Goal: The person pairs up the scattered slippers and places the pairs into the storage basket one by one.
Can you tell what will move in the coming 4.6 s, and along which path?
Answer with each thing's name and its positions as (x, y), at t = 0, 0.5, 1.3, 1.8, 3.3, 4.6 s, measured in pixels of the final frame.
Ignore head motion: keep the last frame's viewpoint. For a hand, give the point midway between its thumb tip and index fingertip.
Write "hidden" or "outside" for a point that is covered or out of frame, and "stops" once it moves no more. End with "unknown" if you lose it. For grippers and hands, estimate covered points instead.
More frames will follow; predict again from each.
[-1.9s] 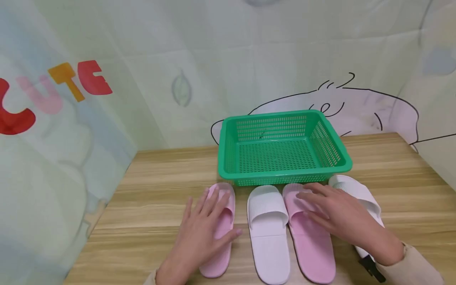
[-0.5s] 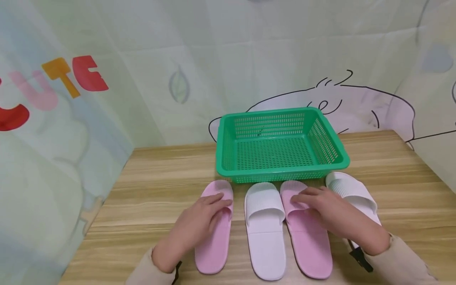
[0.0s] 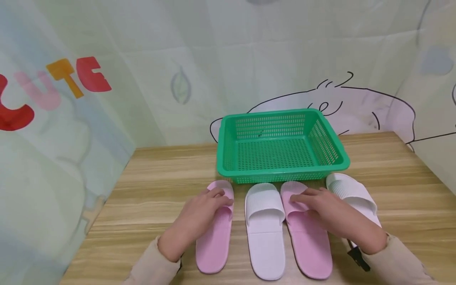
pink slipper: (216, 226) (216, 226) (216, 226) (216, 226) (234, 216) (236, 217)
left hand: (216, 204) (211, 203) (209, 203) (206, 204) (215, 211) (218, 215)
right hand: (289, 204) (286, 205) (284, 206) (284, 205) (278, 207) (291, 204)

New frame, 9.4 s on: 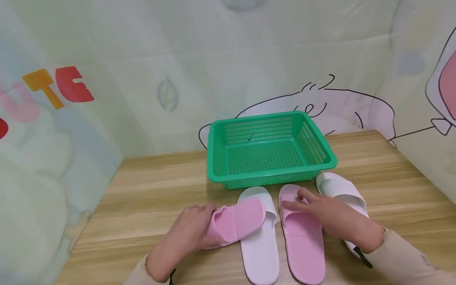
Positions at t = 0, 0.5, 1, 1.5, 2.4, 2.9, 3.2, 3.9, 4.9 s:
pink slipper: (229, 223) (229, 224) (229, 222) (229, 223) (229, 223) (228, 222) (225, 220) (206, 201) (227, 202)
pink slipper: (302, 233) (302, 233) (304, 231) (299, 224) (295, 203) (300, 201) (302, 201) (306, 202) (303, 205)
left hand: (210, 225) (210, 225) (210, 225) (211, 224) (212, 224) (210, 222) (205, 219) (183, 201) (202, 203)
right hand: (295, 209) (297, 209) (301, 206) (297, 206) (302, 201) (305, 200) (306, 199) (311, 201) (307, 205)

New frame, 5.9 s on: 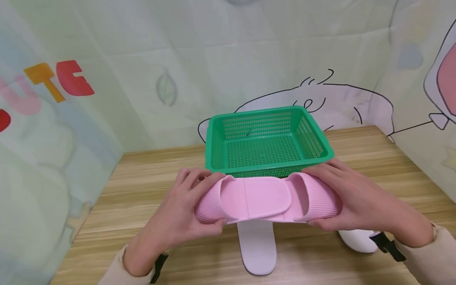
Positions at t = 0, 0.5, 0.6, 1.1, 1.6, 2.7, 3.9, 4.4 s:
pink slipper: (242, 199) (249, 201) (250, 201) (253, 202) (257, 203) (261, 204) (265, 208) (266, 209)
pink slipper: (296, 199) (297, 200) (297, 200) (295, 200) (291, 201) (284, 203) (280, 207) (281, 208)
left hand: (218, 198) (225, 201) (227, 201) (229, 200) (234, 199) (240, 198) (248, 202) (251, 202)
right hand: (296, 199) (291, 201) (289, 201) (285, 199) (281, 199) (274, 201) (270, 206) (271, 207)

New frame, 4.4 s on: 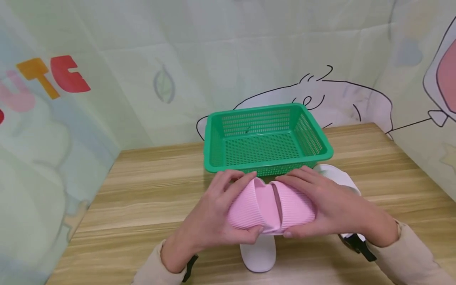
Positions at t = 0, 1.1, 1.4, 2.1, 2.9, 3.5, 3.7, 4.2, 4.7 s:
pink slipper: (265, 207) (264, 199) (267, 195) (278, 193) (285, 175) (277, 155) (273, 147) (264, 132) (258, 125)
pink slipper: (281, 206) (282, 201) (288, 197) (300, 196) (308, 179) (298, 159) (293, 150) (283, 135) (276, 128)
left hand: (250, 200) (246, 196) (235, 193) (216, 188) stops
right hand: (270, 205) (271, 200) (277, 196) (291, 194) (300, 180) (291, 158) (286, 150) (276, 135) (269, 127)

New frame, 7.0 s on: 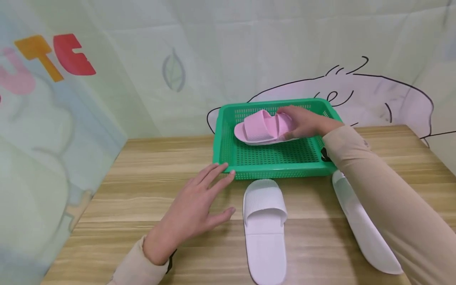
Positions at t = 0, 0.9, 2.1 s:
pink slipper: (279, 130) (282, 138) (284, 139)
right hand: (270, 126) (273, 138) (269, 121)

